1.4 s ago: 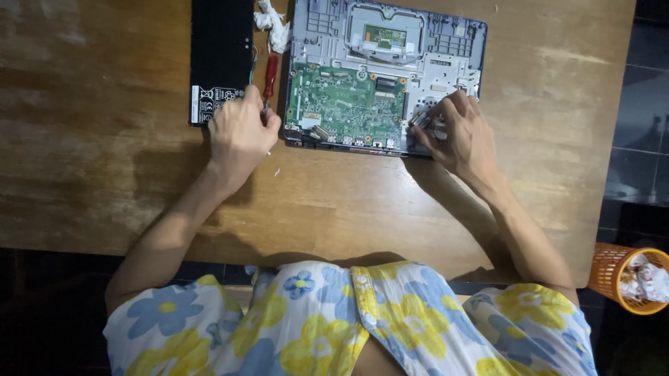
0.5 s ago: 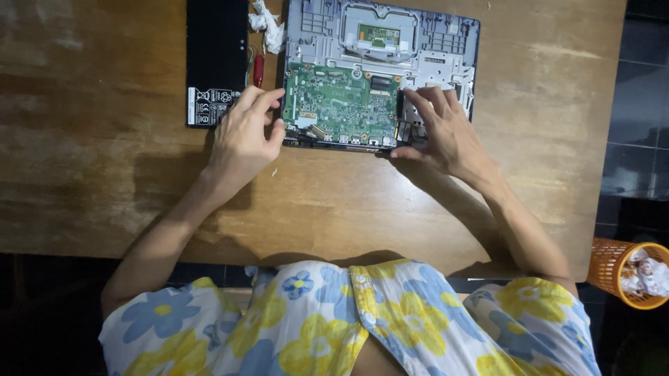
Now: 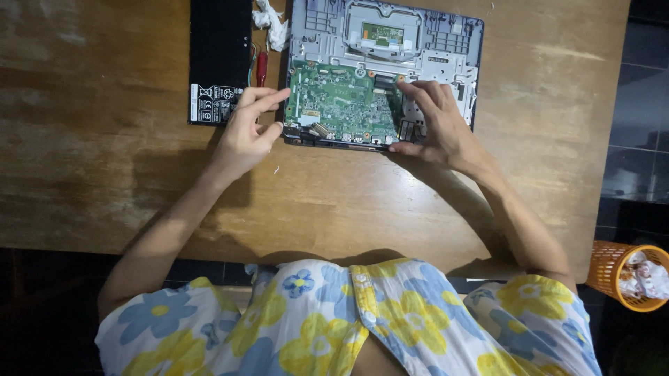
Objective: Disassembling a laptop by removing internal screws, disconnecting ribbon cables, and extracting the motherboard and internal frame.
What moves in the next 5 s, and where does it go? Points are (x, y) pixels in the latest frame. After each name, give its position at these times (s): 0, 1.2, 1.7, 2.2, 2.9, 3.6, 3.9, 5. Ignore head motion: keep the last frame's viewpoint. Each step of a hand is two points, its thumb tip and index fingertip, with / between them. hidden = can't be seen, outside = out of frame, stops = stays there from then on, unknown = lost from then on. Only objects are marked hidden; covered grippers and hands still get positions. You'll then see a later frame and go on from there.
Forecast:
green motherboard: (344, 103) (334, 113) (214, 10) (186, 19) (201, 46) stops
red-handled screwdriver: (261, 71) (261, 71) (261, 71) (261, 71) (261, 71) (261, 71) (261, 71) (261, 43)
small metal connector on a cable: (408, 131) hidden (398, 142) (398, 143) (404, 130) (396, 149) stops
left hand: (277, 128)/(290, 95) (272, 110)/(266, 91) (156, 40)/(151, 9) (149, 64)/(137, 39) (179, 100)/(157, 75) (212, 99)/(212, 66) (268, 78)/(277, 71) (263, 59)/(246, 59)
right hand: (389, 155)/(400, 85) (392, 160)/(408, 95) (396, 158)/(395, 134) (399, 162)/(395, 133) (408, 135)/(415, 127) (438, 95)/(433, 90) (409, 71)/(414, 53) (400, 28)/(396, 31)

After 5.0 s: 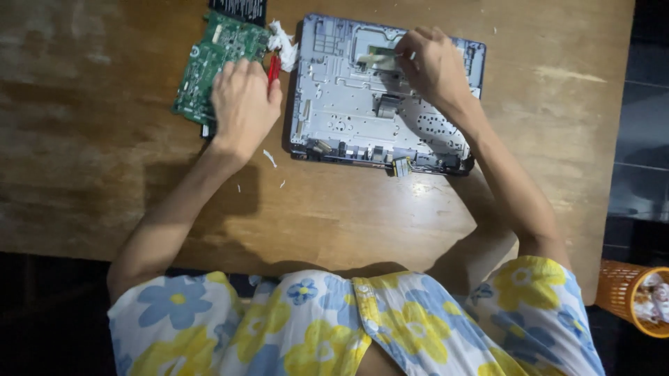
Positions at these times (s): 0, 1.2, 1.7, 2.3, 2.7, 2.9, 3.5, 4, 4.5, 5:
red-handled screwdriver: (274, 69) (376, 43) (374, 44) (375, 48) (376, 50) (381, 48) hidden hidden hidden hidden
left hand: (276, 81)/(259, 80) (366, 58)/(367, 52) (367, 58)/(365, 53) (365, 60)/(363, 55) (369, 59)/(366, 55) (367, 58)/(366, 55) (370, 56)/(365, 47) (357, 55)/(359, 51) (369, 57)/(362, 55) (359, 56)/(359, 57)
right hand: (406, 52)/(403, 55) (369, 43)/(384, 46) (364, 47)/(383, 47) (365, 53)/(390, 37) (377, 44)/(387, 32) (393, 36)/(388, 21) (371, 48)/(367, 37) (363, 58)/(363, 48) (373, 54)/(372, 43) (371, 58)/(372, 42)

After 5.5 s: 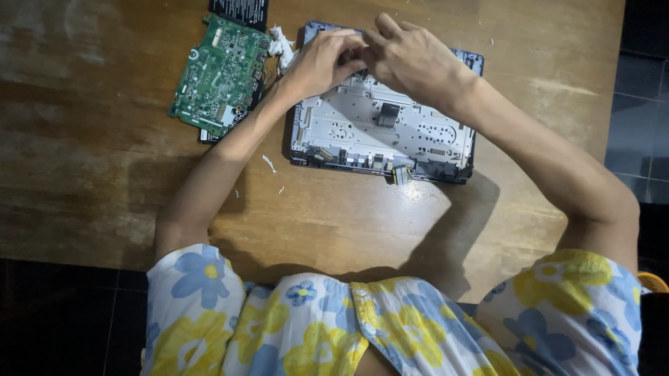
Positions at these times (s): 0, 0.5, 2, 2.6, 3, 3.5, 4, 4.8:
red-handled screwdriver: hidden hidden (379, 58) (438, 45) (446, 50) (442, 49) (307, 64) (261, 97)
left hand: (367, 61)/(361, 61) (368, 64)/(363, 60) (372, 62)/(371, 59) (385, 60)/(391, 47) (390, 48)/(405, 36) (417, 70)/(431, 31) (300, 80)/(298, 87) (259, 117)/(262, 120)
right hand: (374, 64)/(372, 51) (380, 61)/(378, 45) (388, 51)/(397, 49) (432, 50)/(442, 46) (435, 56)/(440, 53) (439, 50)/(441, 49) (406, 76)/(405, 52) (419, 40)/(417, 43)

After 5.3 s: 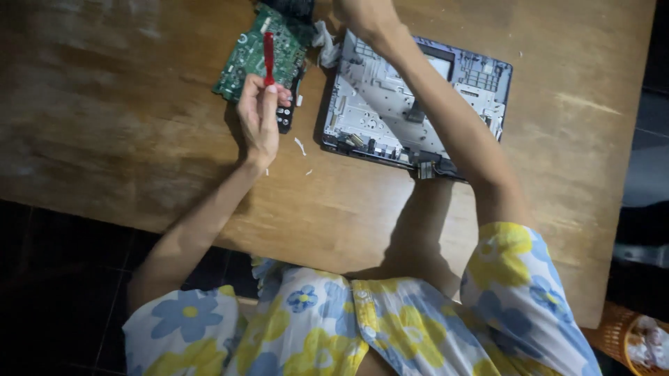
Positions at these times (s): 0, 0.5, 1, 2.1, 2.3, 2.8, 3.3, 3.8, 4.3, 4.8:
green motherboard: (254, 56) (254, 56) (254, 56) (314, 88) (370, 102) (392, 113) (381, 113) (397, 127) (406, 134) (426, 146)
red-handled screwdriver: (269, 65) (276, 72) (378, 80) (507, 74) (505, 84) (482, 92) (478, 89) (468, 92) (455, 105) (450, 118)
touchpad with metal bracket: (359, 29) (287, 14) (303, 17) stops
left hand: (269, 85)/(279, 91) (279, 93)/(283, 99) (314, 87)/(297, 47) (315, 57)/(337, 69) (369, 72)/(384, 86) (398, 97)/(405, 79) (363, 118)/(349, 104) (367, 158)/(368, 143) (390, 165)/(387, 158) (400, 169)/(413, 140)

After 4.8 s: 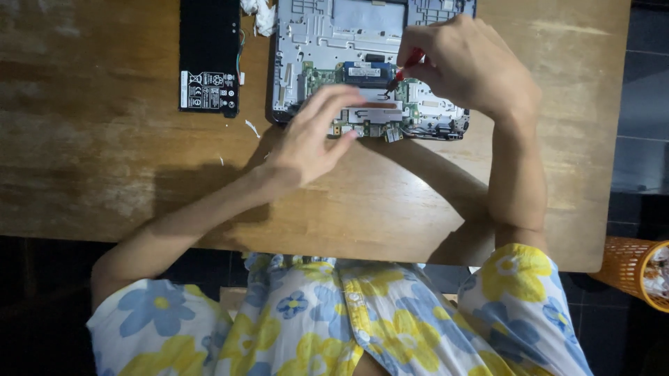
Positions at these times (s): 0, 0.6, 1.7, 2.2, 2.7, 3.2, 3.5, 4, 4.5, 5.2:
red-handled screwdriver: (403, 71) (406, 76) hidden hidden (400, 87) (401, 74) (401, 66) (401, 79) (403, 80) (408, 74)
left hand: (358, 138)/(366, 103) (386, 146)/(390, 78) (400, 91)/(400, 91) (400, 95)/(402, 102) (393, 91)/(410, 85) (395, 94)/(407, 87) (399, 91)/(401, 80) (397, 94)/(404, 78) (394, 88)/(406, 82) (396, 88)/(406, 81)
right hand: (407, 69)/(407, 70) (414, 66)/(420, 76) (394, 73)/(411, 64) (418, 86)/(414, 91) (408, 74)/(414, 75) (400, 70)/(417, 71) (399, 67)/(416, 69) (405, 68)/(421, 73) (405, 69)/(413, 74) (406, 69)/(425, 69)

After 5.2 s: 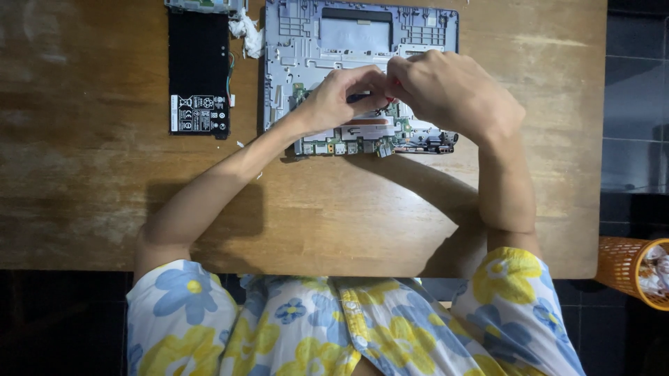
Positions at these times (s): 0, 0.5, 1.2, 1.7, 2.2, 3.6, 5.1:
red-handled screwdriver: (393, 92) (396, 91) (396, 93) (397, 93) (405, 86) (368, 115) hidden
left hand: (382, 105)/(391, 98) (384, 105)/(392, 100) (388, 108)/(400, 98) (384, 107)/(394, 97) (380, 91)/(393, 74) (362, 69)/(385, 80) (346, 89)/(357, 94)
right hand: (391, 87)/(409, 87) (394, 90)/(403, 91) (402, 91)/(401, 87) (394, 90)/(399, 92) (406, 81)/(413, 79) (374, 112)/(379, 115) (354, 121)/(356, 116)

